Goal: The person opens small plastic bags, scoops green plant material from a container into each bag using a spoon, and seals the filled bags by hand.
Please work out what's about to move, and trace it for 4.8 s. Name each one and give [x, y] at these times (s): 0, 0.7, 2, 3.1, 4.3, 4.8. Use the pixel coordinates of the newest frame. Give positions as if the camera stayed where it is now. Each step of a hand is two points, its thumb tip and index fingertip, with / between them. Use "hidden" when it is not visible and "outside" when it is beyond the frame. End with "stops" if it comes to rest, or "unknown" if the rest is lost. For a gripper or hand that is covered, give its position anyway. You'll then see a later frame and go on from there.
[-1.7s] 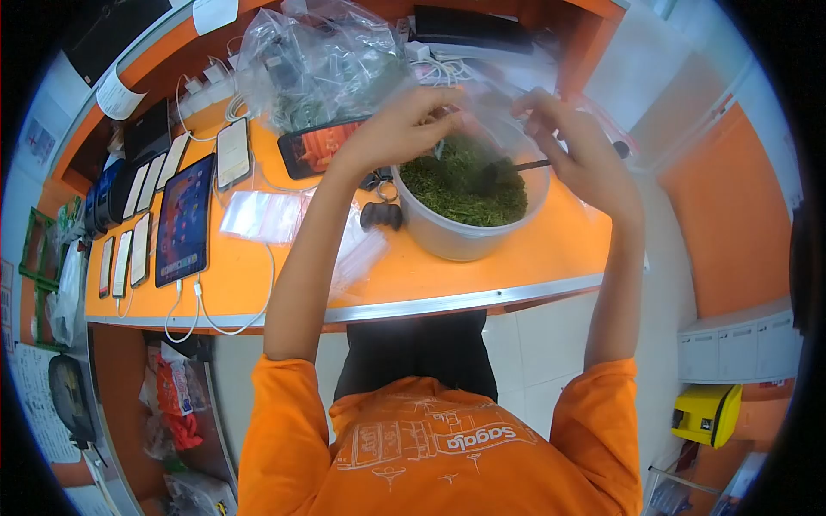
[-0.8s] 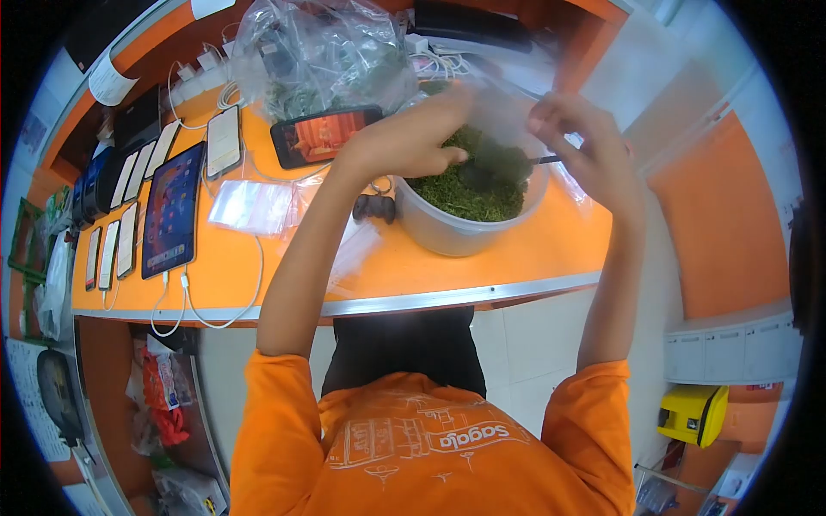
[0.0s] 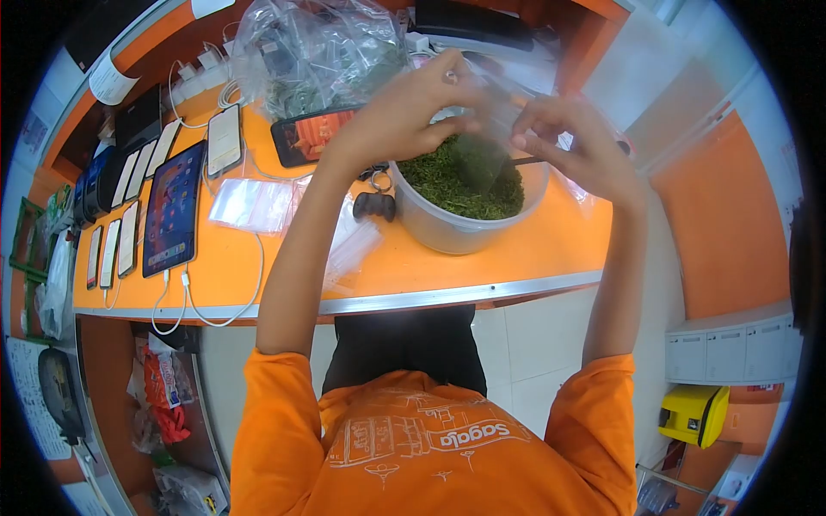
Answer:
small clear zip bag: [487, 135] [484, 134] [486, 126] [482, 100] hidden hidden
left hand: [472, 123]/[474, 117] [490, 108]/[485, 83] [490, 98]/[483, 92] [471, 61]/[461, 58] [324, 195]/[312, 159] [296, 208]/[294, 211]
right hand: [519, 140]/[522, 132] [531, 100]/[537, 108] [507, 117]/[519, 123] [529, 126]/[533, 132] [495, 168]/[475, 128] [471, 170]/[467, 140]

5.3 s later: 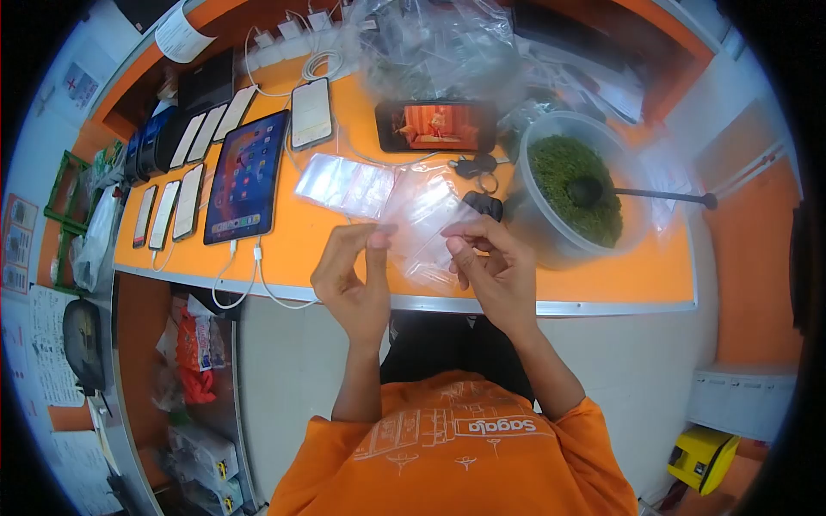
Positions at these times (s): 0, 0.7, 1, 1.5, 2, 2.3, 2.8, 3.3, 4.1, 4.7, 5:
black long-handled spoon: [643, 193] [643, 193] [643, 193] [643, 193] [643, 193] [643, 193] [643, 193] [643, 172] [634, 199] [645, 181] [680, 165]
small clear zip bag: [421, 232] [422, 266] [411, 281] [379, 289] [395, 275] [443, 269] [492, 282] [485, 247] [466, 247] [509, 195] [582, 137]
left hand: [379, 231]/[385, 230] [431, 324]/[426, 297] [416, 320]/[407, 321] [348, 310]/[337, 316] [412, 284]/[408, 312] [433, 289]/[425, 297] [520, 278]/[509, 247] [514, 246]/[496, 210] [486, 236]/[477, 211] [526, 190]/[530, 157] [570, 139]/[585, 112]
right hand: [447, 247]/[444, 234] [428, 322]/[453, 317] [420, 328]/[438, 322] [412, 336]/[421, 331] [440, 304]/[451, 293] [474, 288]/[492, 277] [677, 260]/[700, 256] [664, 180]/[665, 176] [686, 184]/[656, 192] [690, 172]/[670, 177] [730, 172]/[713, 171]

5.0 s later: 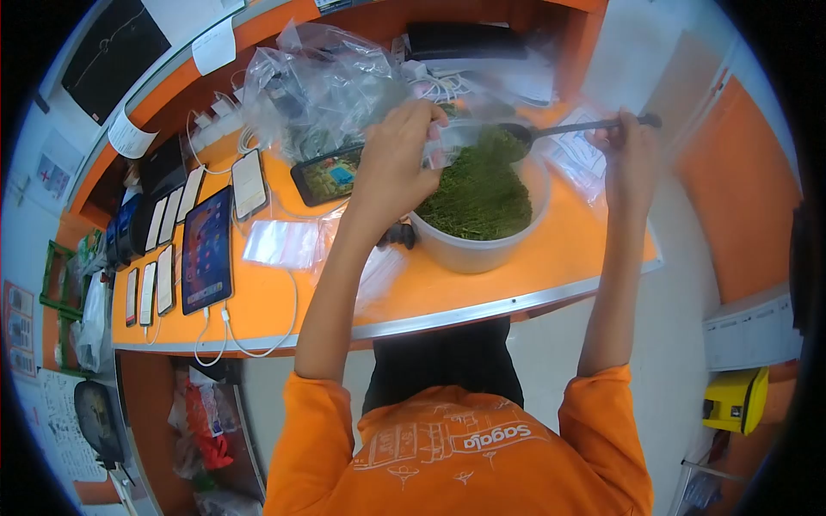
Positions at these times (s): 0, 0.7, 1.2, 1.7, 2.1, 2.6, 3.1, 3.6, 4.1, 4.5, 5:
black long-handled spoon: [574, 128] [571, 124] [592, 118] [533, 167] [533, 162] [545, 152] [569, 105] [571, 125] [545, 188] stops
small clear zip bag: [441, 144] [459, 154] [449, 154] [418, 141] [418, 139] [419, 131] [465, 142] [466, 143] [451, 157] [470, 166] [491, 160]
left hand: [432, 151]/[436, 121] [490, 168]/[491, 124] [479, 147]/[481, 117] [434, 117]/[425, 85] [445, 126]/[438, 88] [448, 132]/[442, 95] [475, 150]/[472, 114] [480, 145]/[477, 115] [466, 139]/[483, 110] [484, 173]/[512, 137] [482, 144]/[492, 141]
right hand: [625, 109]/[606, 118] [583, 115]/[573, 115] [657, 137]/[613, 122] [562, 143]/[537, 160] [579, 131]/[554, 149] [597, 128]/[567, 142] [643, 104]/[601, 93] [639, 138]/[599, 113] [620, 136]/[631, 131] [518, 155]/[508, 142] [530, 147]/[528, 135]

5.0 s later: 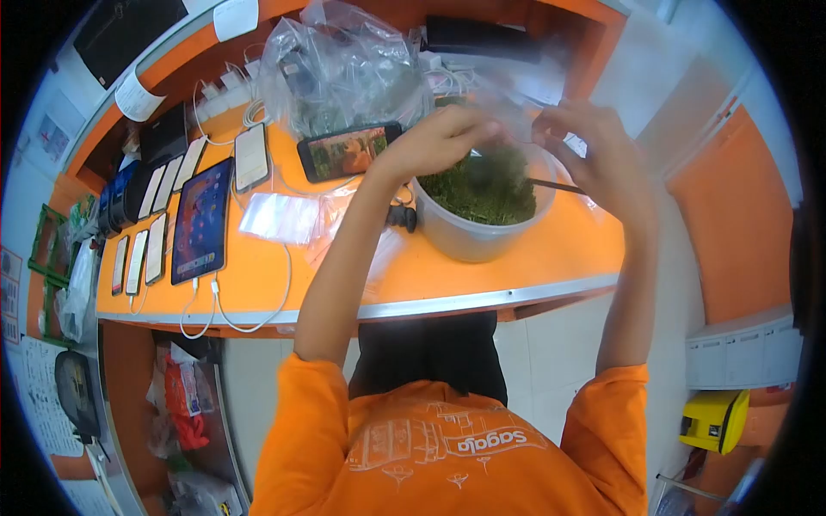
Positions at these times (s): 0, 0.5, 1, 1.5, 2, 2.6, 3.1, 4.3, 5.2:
small clear zip bag: [506, 148] [502, 138] [495, 134] [499, 132] [504, 133] [507, 129] [492, 141] [496, 120] [491, 140]
left hand: [499, 132]/[507, 132] [476, 126]/[471, 137] [482, 105]/[477, 106] [484, 98]/[476, 99] [487, 107]/[480, 105] [498, 101]/[494, 95] [487, 116]/[482, 108] [485, 72]/[478, 80] [490, 109]/[484, 100]
right hand: [546, 140]/[545, 128] [538, 136]/[526, 108] [533, 137]/[539, 137] [535, 138]/[541, 138] [528, 133]/[536, 131] [527, 127]/[534, 122] [496, 124]/[510, 113] [554, 133]/[556, 145] [515, 125]/[524, 129]

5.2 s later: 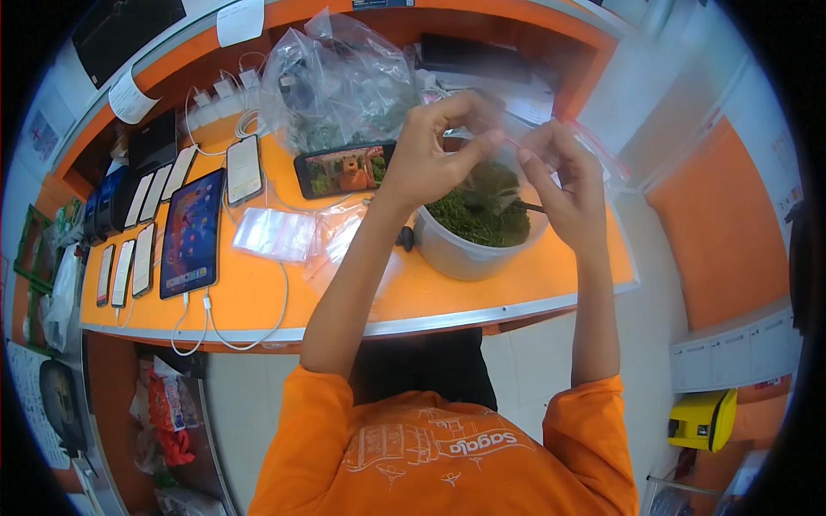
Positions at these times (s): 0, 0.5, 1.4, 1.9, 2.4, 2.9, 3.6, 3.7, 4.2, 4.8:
small clear zip bag: hidden hidden hidden hidden [313, 226] [320, 265] [342, 305] [341, 307] [330, 312] [322, 315]
left hand: [501, 139]/[495, 129] [497, 142]/[494, 132] [337, 230]/[338, 199] [324, 225]/[314, 223] [294, 219]/[290, 204] [272, 271]/[269, 258] [345, 348]/[330, 325] [340, 350]/[328, 327] [333, 347]/[328, 349] [294, 329]/[293, 336]
right hand: [524, 155]/[531, 159] [518, 160]/[524, 161] [497, 217]/[477, 182] [451, 279]/[452, 251] [394, 300]/[387, 273] [359, 289]/[359, 288] [328, 340]/[356, 342] [326, 342]/[354, 342] [325, 350]/[346, 345] [348, 348]/[353, 342]

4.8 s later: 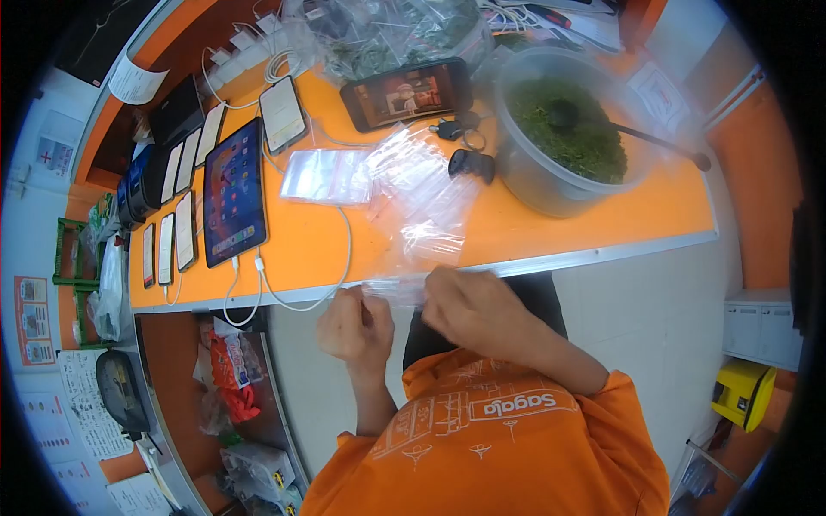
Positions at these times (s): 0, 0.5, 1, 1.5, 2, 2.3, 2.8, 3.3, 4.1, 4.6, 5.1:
black long-handled spoon: [632, 132] [632, 132] [632, 132] [632, 132] [633, 146] [642, 144] [654, 129] [704, 91] [716, 103] [725, 81] [673, 132]
small clear zip bag: [398, 268] [417, 265] [451, 251] [466, 276] [453, 247] [451, 234] [441, 213] [587, 71] [581, 82] [567, 90] [569, 85]
left hand: [364, 287]/[364, 297] [398, 252]/[391, 264] [449, 268]/[430, 261] [504, 270]/[465, 229] [489, 251]/[461, 212] [486, 230]/[457, 199] [478, 197]/[453, 169] [570, 60]/[586, 29] [612, 105]/[606, 70] [607, 90]/[607, 57] [594, 88]/[610, 52]
right hand: [432, 307]/[438, 300] [446, 297]/[450, 289] [481, 260]/[494, 234] [713, 237]/[742, 244] [687, 137]/[661, 140] [705, 131]/[670, 133] [717, 124]/[684, 124] unknown

